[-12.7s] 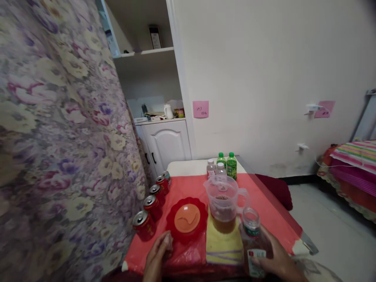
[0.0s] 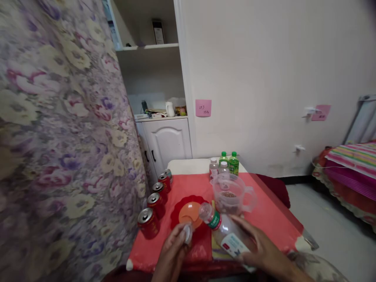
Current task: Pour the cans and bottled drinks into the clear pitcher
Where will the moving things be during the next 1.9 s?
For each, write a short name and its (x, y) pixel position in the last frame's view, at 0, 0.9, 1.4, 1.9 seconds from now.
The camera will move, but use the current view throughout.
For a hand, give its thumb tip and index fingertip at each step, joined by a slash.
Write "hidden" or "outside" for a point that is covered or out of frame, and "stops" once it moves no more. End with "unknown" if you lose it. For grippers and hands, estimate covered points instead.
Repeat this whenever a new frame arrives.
clear tea bottle with green and white label: (228, 235) (220, 249) (216, 248) (215, 247)
white bottle cap: (187, 233) (196, 224) (197, 219) (199, 215)
left hand: (184, 230)/(187, 224) (203, 229)/(201, 221) (203, 225)/(201, 209) (202, 219)/(202, 210)
right hand: (241, 258)/(231, 216) (227, 271)/(217, 230) (229, 279)/(214, 231) (229, 279)/(215, 230)

